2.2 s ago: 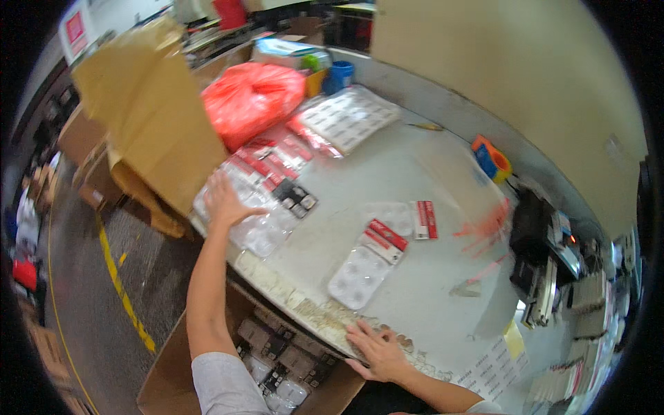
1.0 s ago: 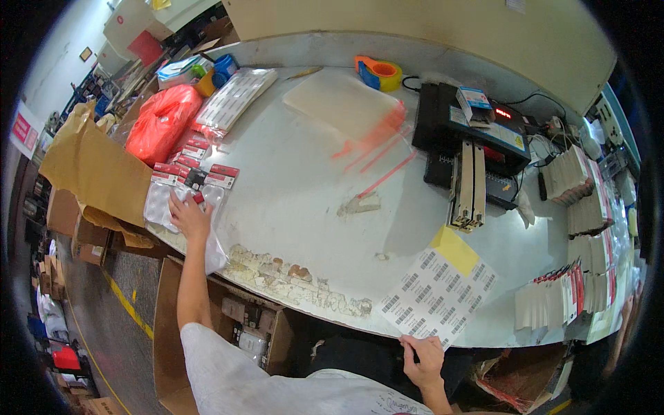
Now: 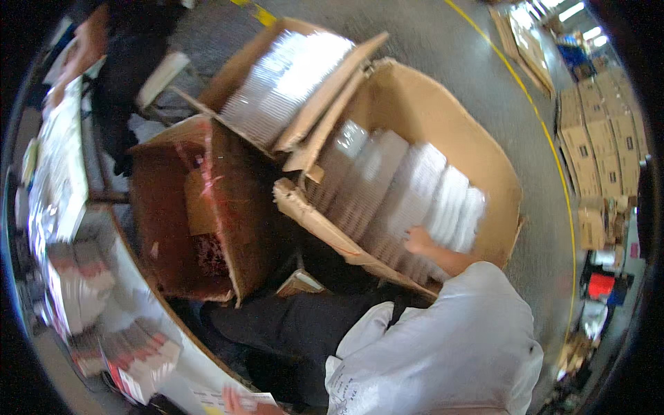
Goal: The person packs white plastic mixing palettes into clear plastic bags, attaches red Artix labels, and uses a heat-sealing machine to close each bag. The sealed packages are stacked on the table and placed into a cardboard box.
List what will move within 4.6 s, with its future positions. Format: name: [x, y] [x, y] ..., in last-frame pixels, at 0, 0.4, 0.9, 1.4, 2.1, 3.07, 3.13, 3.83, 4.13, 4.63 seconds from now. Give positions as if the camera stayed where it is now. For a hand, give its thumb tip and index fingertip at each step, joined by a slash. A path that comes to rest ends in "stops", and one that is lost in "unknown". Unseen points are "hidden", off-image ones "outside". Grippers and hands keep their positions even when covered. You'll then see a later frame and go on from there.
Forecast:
stack of bagged white palettes: [373, 176] [373, 176] [373, 176] [375, 173] [375, 180] [416, 172] [410, 168] outside outside outside
left hand: [242, 373]/[223, 372] [337, 210]/[322, 176] [328, 222]/[321, 199] [328, 223]/[320, 202] [328, 222]/[321, 200] [339, 208]/[293, 174] [346, 239]/[284, 186] outside/[278, 409] outside/[279, 406] outside
right hand: [404, 239]/[407, 231] [377, 278]/[380, 268] [346, 249]/[350, 232] [348, 233]/[349, 221] [344, 234]/[347, 226] [436, 188]/[417, 166] [433, 181]/[405, 156] outside outside outside

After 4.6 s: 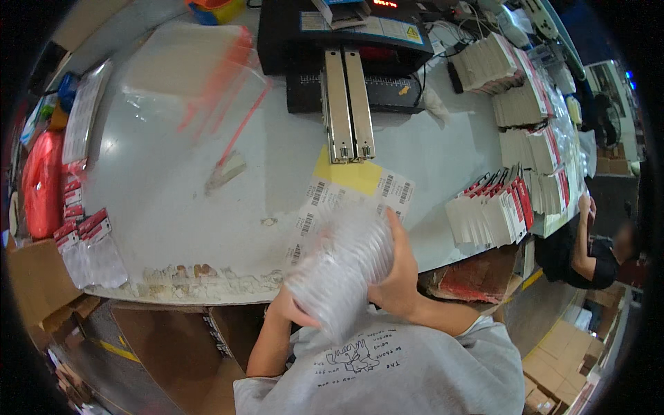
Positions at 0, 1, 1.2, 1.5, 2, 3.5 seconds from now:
bagged white palette: hidden hidden hidden hidden [337, 272] [349, 317]
left hand: [325, 317]/[325, 251] [348, 268]/[309, 237] [340, 263]/[306, 236] [313, 241]/[295, 232] [288, 234]/[288, 236] [291, 268]/[305, 264]
right hand: [364, 275]/[392, 214] [398, 249]/[396, 222] [396, 253]/[400, 226] [420, 243]/[434, 212] [509, 203]/[531, 186] [469, 148]/[465, 138]

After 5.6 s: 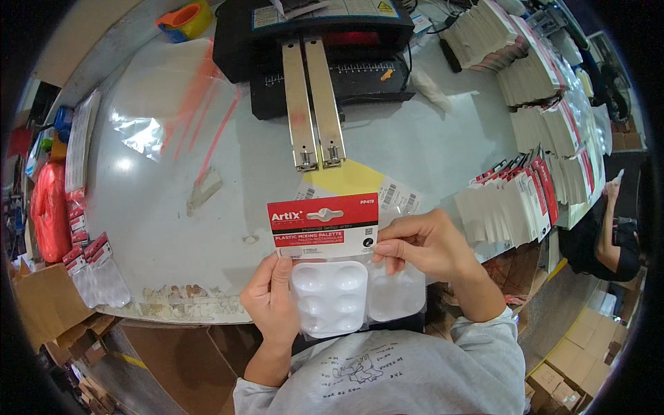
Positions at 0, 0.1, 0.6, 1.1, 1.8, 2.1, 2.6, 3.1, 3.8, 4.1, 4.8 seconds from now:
bagged white palette: [330, 296] [329, 294] [326, 241] [265, 244] [179, 273] stops
red Artix header card: [324, 225] [323, 225] [303, 164] [239, 173] [152, 228] stops
bagged white palette: hidden hidden hidden hidden [345, 305] [343, 300] [333, 292] [329, 241] [214, 241] stops
red Artix header card: hidden hidden hidden hidden [367, 241] [354, 241] [331, 222] [314, 167] [181, 198] stops
red Artix header card: hidden hidden hidden hidden hidden hidden hidden hidden [543, 186] [511, 206] [335, 234]
left hand: [284, 257]/[292, 253] [284, 255]/[291, 252] [283, 193]/[289, 213] [228, 204]/[230, 207] [317, 266]/[322, 264] [322, 264]/[325, 267] [287, 250]/[297, 250] [281, 187]/[288, 206] [276, 253]/[266, 247] [304, 262]/[308, 266] [298, 257]/[302, 257]
right hand: [380, 246]/[374, 248] [378, 244]/[373, 248] [356, 178]/[358, 194] [483, 168]/[504, 143] [354, 252]/[373, 213] [334, 257]/[359, 228] [378, 239]/[376, 243] [359, 175]/[356, 190] [533, 197]/[551, 170] [485, 223]/[505, 189] [363, 242]/[373, 220]

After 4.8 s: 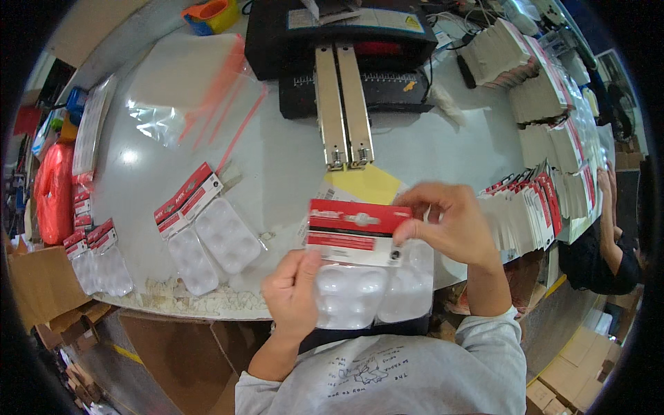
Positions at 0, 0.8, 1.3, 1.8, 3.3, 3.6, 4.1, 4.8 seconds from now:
bagged white palette: [348, 294] [347, 232] [347, 229] [201, 239] stops
red Artix header card: [358, 232] [336, 162] [333, 159] [169, 208] stops
bagged white palette: hidden hidden hidden [338, 283] [345, 264] [342, 227] [345, 228] [271, 238]
red Artix header card: hidden hidden hidden [554, 199] [337, 196] [331, 159] [335, 159] [246, 168]
left hand: [318, 254]/[321, 254] [306, 184]/[313, 202] [291, 180]/[296, 191] [310, 250]/[299, 247] [305, 210]/[309, 229] [302, 179]/[304, 200] [307, 174]/[312, 193] [230, 191]/[223, 185]
right hand: [384, 242]/[393, 221] [380, 182]/[377, 195] [396, 171]/[404, 160] [536, 200]/[552, 188] [379, 207]/[378, 220] [375, 175]/[372, 186] [377, 173]/[373, 181] [502, 179]/[517, 164]

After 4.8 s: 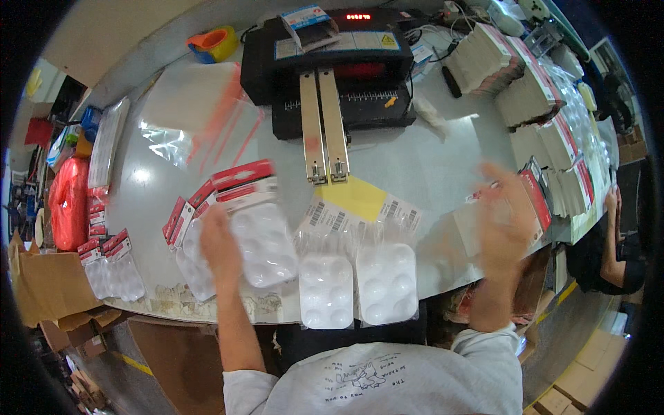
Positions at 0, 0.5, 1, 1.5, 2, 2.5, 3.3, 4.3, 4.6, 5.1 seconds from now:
bagged white palette: [264, 244] [247, 211] stops
red Artix header card: [245, 185] [209, 181] stops
bagged white palette: hidden [327, 278] [349, 297] [350, 293] [335, 287] [332, 237] [256, 236] stops
red Artix header card: hidden [529, 192] [366, 236] [364, 235] [331, 220] [319, 173] [228, 193] stops
bagged white palette: hidden hidden hidden hidden hidden hidden [326, 277] [338, 285] [334, 287] [334, 236]
red Artix header card: hidden hidden hidden hidden hidden hidden [530, 190] [347, 226] [335, 224] [321, 174]
left hand: [231, 204]/[226, 199] [362, 251]/[351, 255] [342, 264]/[342, 269] [343, 261]/[339, 269] [296, 245]/[309, 253] [296, 194]/[304, 210] [367, 256]/[358, 254] [313, 250]/[316, 251] [300, 242]/[307, 249] [295, 192]/[300, 211]
right hand: [479, 181]/[494, 164] [517, 206]/[541, 182] [363, 257]/[377, 237] [359, 256]/[378, 237] [379, 248]/[375, 255] [364, 187]/[362, 203] [528, 205]/[542, 181] [381, 241]/[384, 235] [377, 247]/[377, 255] [365, 188]/[365, 200]

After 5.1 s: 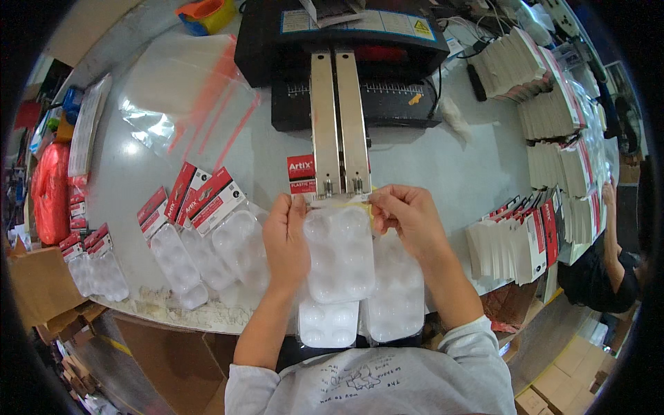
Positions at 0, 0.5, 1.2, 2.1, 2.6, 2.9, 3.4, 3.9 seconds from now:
bagged white palette: [339, 254] [210, 241] [200, 243] [200, 243] [200, 243] [200, 243] hidden hidden
red Artix header card: [328, 178] [179, 194] [163, 200] [163, 200] [163, 200] [163, 200] [156, 203] [119, 231]
bagged white palette: hidden hidden [346, 325] [341, 315] [339, 251] [342, 251] [227, 254] [172, 249]
red Artix header card: hidden hidden [375, 276] [337, 245] [326, 178] [332, 176] [200, 200] [149, 211]
left hand: [296, 198]/[299, 218] [242, 247]/[228, 240] [337, 289]/[339, 287] [299, 261]/[309, 267] [299, 195]/[308, 207] [301, 194]/[302, 215] [208, 233]/[200, 218] [237, 271]/[229, 257]
right hand: [377, 198]/[375, 210] [544, 223]/[570, 193] [371, 286]/[379, 259] [386, 262]/[386, 272] [376, 193]/[372, 206] [380, 195]/[377, 204] [539, 211]/[567, 180] [533, 228]/[554, 190]

